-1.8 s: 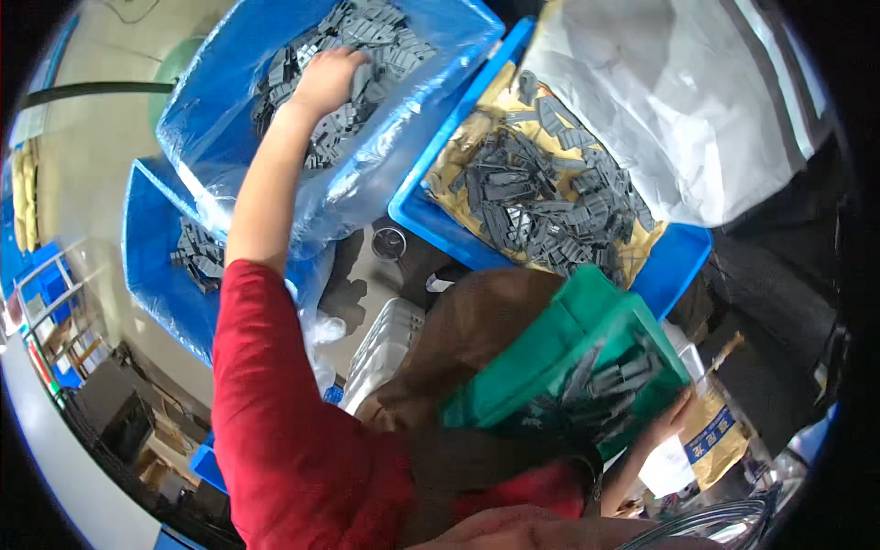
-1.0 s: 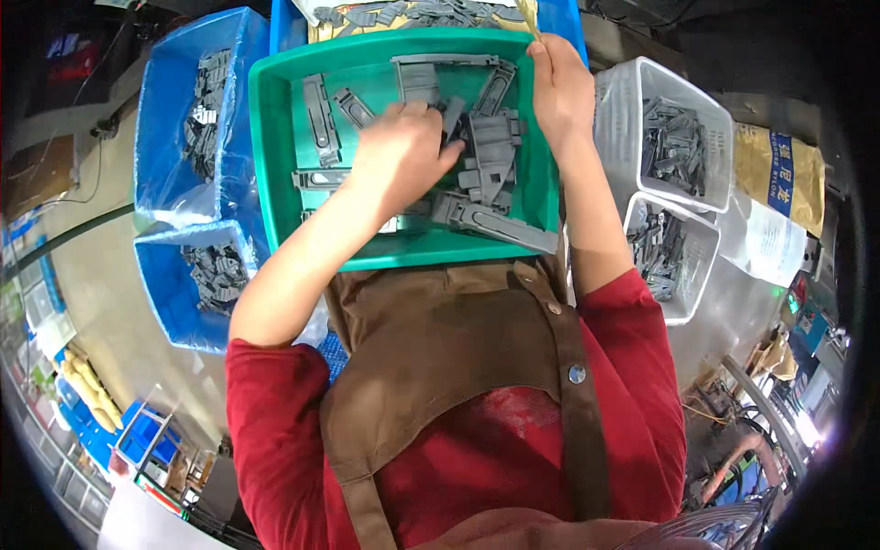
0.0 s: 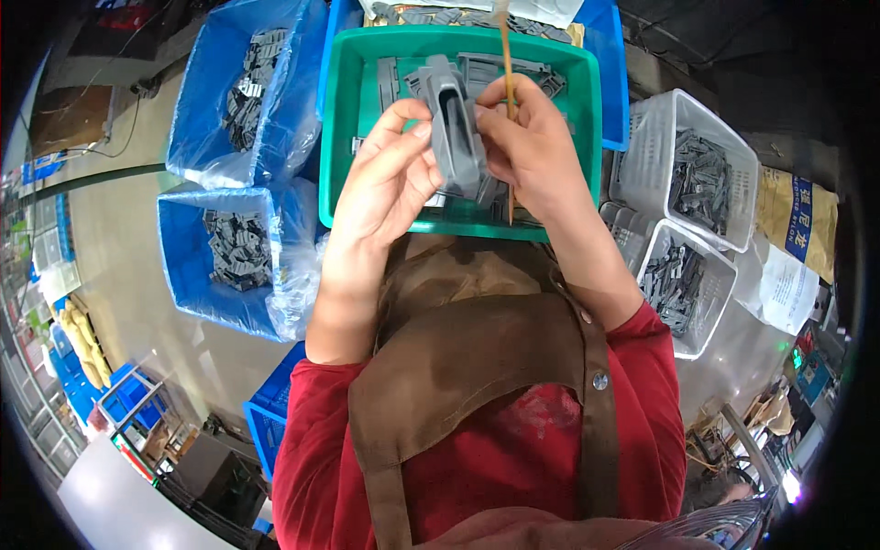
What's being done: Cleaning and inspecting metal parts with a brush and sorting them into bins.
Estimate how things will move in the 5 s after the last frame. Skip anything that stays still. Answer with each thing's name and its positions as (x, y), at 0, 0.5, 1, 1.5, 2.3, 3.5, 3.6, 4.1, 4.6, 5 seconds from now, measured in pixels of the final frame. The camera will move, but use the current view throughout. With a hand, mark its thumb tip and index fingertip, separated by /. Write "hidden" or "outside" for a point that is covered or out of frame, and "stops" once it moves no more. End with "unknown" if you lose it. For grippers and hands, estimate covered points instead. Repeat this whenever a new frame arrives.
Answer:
wooden-handled brush: (509, 89) (544, 77) (653, 117) (536, 152) (589, 121) (492, 193) (508, 140) (513, 177) (523, 179) (573, 145)
gray hollow housing: (451, 126) (412, 115) hidden hidden hidden hidden hidden hidden hidden hidden
gray hollow housing: hidden hidden (532, 140) (449, 86) (206, 173) hidden hidden hidden hidden hidden
gray hollow housing: (533, 211) (533, 211) (533, 211) (533, 211) (533, 211) (450, 161) (451, 179) (401, 175) (384, 186) hidden
left hand: (425, 122)/(427, 112) (374, 143)/(381, 125) (526, 156)/(520, 112) (445, 116)/(401, 58) (219, 204)/(220, 157) (408, 182)/(407, 177) (407, 191)/(409, 184) (377, 175)/(393, 181) (348, 183)/(366, 184) (180, 72)/(156, 59)
right hand: (472, 108)/(474, 105) (517, 115)/(520, 116) (629, 146)/(623, 145) (591, 180)/(590, 176) (621, 162)/(615, 157) (555, 198)/(557, 191) (562, 174)/(565, 169) (571, 194)/(569, 190) (569, 199)/(565, 194) (601, 177)/(596, 174)

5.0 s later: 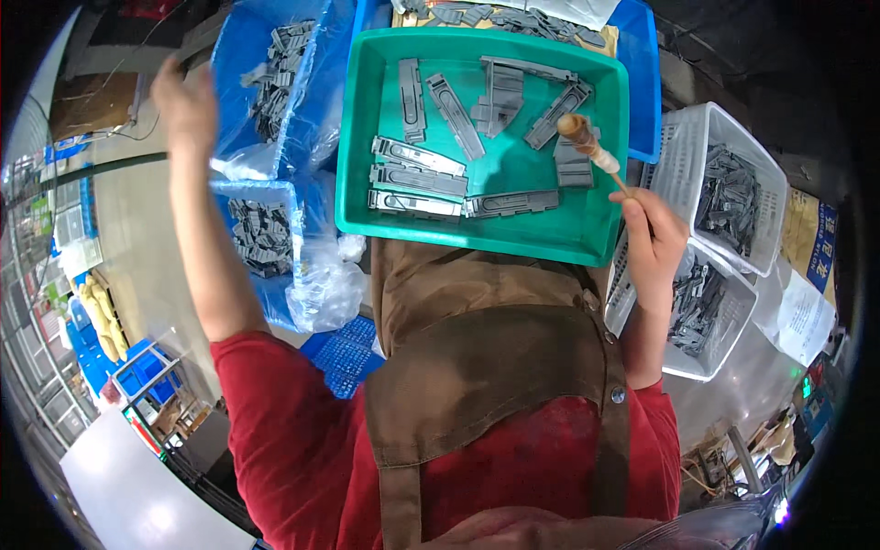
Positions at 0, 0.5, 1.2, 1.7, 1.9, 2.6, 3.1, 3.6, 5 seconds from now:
wooden-handled brush: (602, 159) (606, 144) (550, 159) (534, 183) (633, 147) (670, 148) (543, 169) (524, 181) (502, 215)
gray hollow housing: (499, 99) (522, 111) (416, 104) (171, 198) (202, 263) hidden hidden hidden hidden
gray hollow housing: (573, 158) (573, 158) (573, 158) (573, 158) (573, 158) (584, 139) (536, 152) (440, 137) (381, 145)
left hand: (202, 66)/(177, 53) (509, 94)/(505, 69) (389, 64)/(420, 43) (204, 203)/(197, 190) (210, 234)/(213, 207) (564, 165)/(546, 133) (474, 163)/(470, 160) (416, 168)/(403, 176) (357, 171)/(327, 161)
right hand: (628, 196)/(623, 191) (638, 191)/(631, 188) (592, 198)/(589, 192) (602, 210)/(601, 202) (657, 190)/(651, 183) (684, 203)/(672, 197) (609, 219)/(605, 218) (589, 216)/(591, 211) (568, 236)/(569, 225)

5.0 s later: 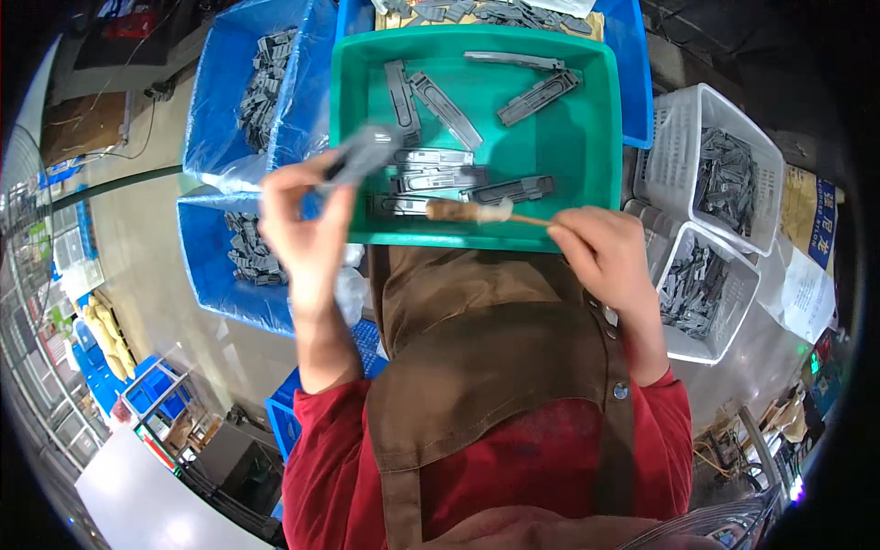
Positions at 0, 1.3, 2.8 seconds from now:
wooden-handled brush: (495, 213) hidden (550, 200)
narrow gray plate: (514, 59) (581, 144) hidden
narrow gray plate: (538, 98) (538, 98) (708, 297)
left hand: (344, 182)/(313, 175) (563, 170)/(557, 171) (529, 178)/(520, 155)
right hand: (562, 231)/(563, 221) (598, 163)/(593, 165) (715, 297)/(711, 284)

